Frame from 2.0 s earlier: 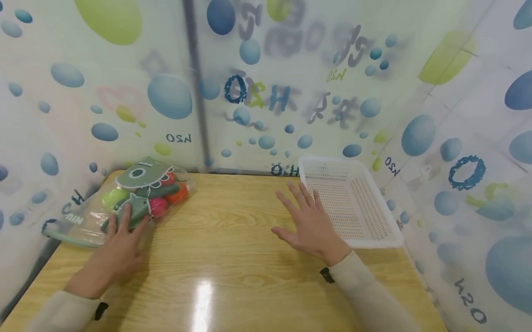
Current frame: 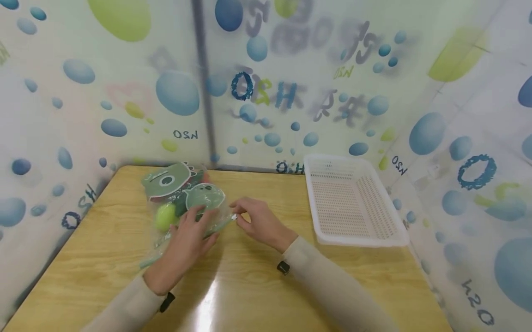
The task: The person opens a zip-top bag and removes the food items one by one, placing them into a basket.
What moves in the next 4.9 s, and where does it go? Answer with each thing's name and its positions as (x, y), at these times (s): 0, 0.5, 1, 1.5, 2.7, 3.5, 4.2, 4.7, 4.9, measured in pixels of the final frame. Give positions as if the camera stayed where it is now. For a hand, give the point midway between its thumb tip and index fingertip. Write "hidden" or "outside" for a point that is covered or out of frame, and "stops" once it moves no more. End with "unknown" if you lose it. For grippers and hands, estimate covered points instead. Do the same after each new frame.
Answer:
clear zip-top bag with green cartoon print: (183, 207) (211, 204) (226, 200) (224, 201) (233, 198) (236, 200) stops
dark green lime: hidden hidden hidden hidden (228, 226) (236, 224) (239, 222) stops
light green apple: (166, 217) (194, 214) (210, 208) (207, 212) (213, 205) (218, 208) (219, 209) (225, 217) (226, 219)
left hand: (213, 223) (236, 220) (252, 222) (251, 226) (210, 225) (195, 225) (201, 228) (238, 213) (243, 212)
right hand: (229, 215) (252, 220) (260, 223) (252, 228) (271, 212) (282, 207) (283, 202) (279, 207) (277, 209)

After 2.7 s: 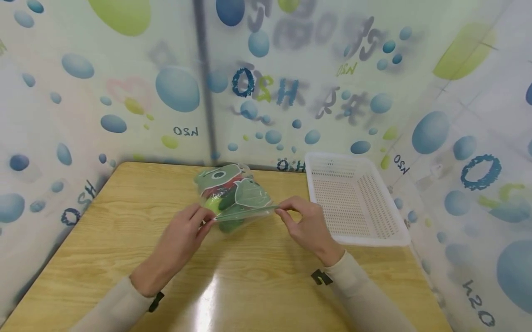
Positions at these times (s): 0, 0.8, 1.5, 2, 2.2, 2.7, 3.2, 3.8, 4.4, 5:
clear zip-top bag with green cartoon print: (234, 196) (237, 198) (237, 198) (235, 198) (239, 199) (231, 205) (227, 205) stops
dark green lime: (229, 224) (236, 223) (240, 220) (243, 221) (244, 221) (247, 222) (247, 222) (244, 221) (247, 219) (274, 200)
light green apple: (214, 205) (219, 209) (220, 210) (224, 218) (225, 219) stops
left hand: (210, 223) (195, 224) (201, 226) (238, 211) (243, 210) (235, 201) (227, 199) (221, 203) (226, 198) (224, 198)
right hand: (272, 211) (282, 206) (283, 201) (279, 206) (278, 208) (270, 203) (241, 215) (236, 218) (238, 219) (262, 202)

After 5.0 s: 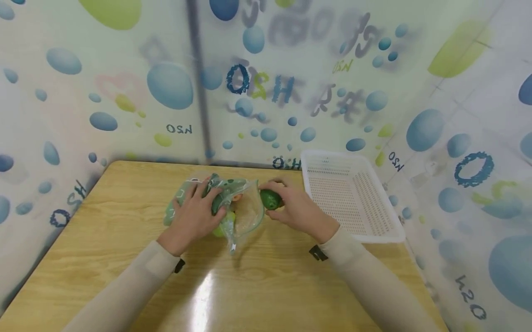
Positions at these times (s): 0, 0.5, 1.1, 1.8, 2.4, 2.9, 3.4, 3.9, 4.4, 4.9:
dark green lime: (270, 199) (321, 173) (331, 182) (318, 178) stops
left hand: (219, 197) (214, 198) (210, 201) (209, 199) (206, 194) stops
right hand: (258, 201) (308, 174) (325, 184) (318, 177) (264, 187) (222, 212) (213, 222) (214, 223) (216, 220) (217, 216)

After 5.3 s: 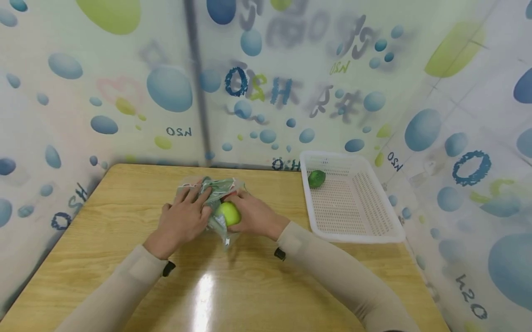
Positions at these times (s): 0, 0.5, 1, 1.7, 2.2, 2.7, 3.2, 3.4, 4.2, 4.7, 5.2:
light green apple: (229, 214) (232, 211) (233, 209) (239, 202) (246, 194) (254, 187) (283, 174) (297, 171) (330, 168) (335, 176) (333, 180)
right hand: (221, 215) (222, 214) (224, 210) (230, 202) (239, 195) (248, 187) (276, 174) (291, 170) (325, 168) (330, 178) (329, 182)

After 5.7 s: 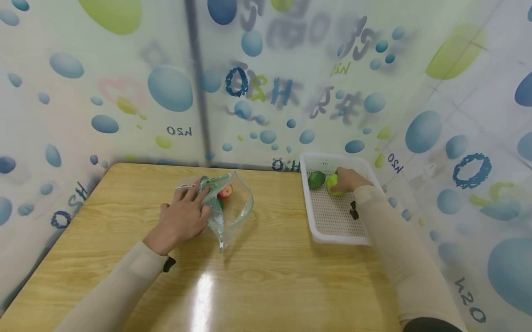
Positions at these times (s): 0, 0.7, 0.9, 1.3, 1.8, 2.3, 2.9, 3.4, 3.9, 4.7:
right hand: (329, 185) (323, 172) (317, 170) (296, 171) (254, 185) (224, 197) (210, 205) (210, 201) (206, 202) (211, 208)

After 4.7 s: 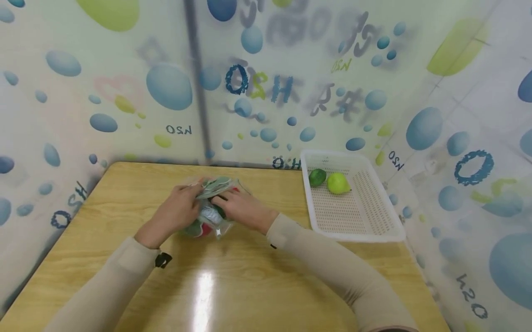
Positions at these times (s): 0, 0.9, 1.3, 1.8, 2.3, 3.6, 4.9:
dark green cucumber: hidden (227, 193) (251, 176) (303, 161) (343, 181) (357, 200) (355, 200)
right hand: (212, 207) (219, 194) (241, 177) (294, 153) (334, 172) (344, 178) (234, 202)

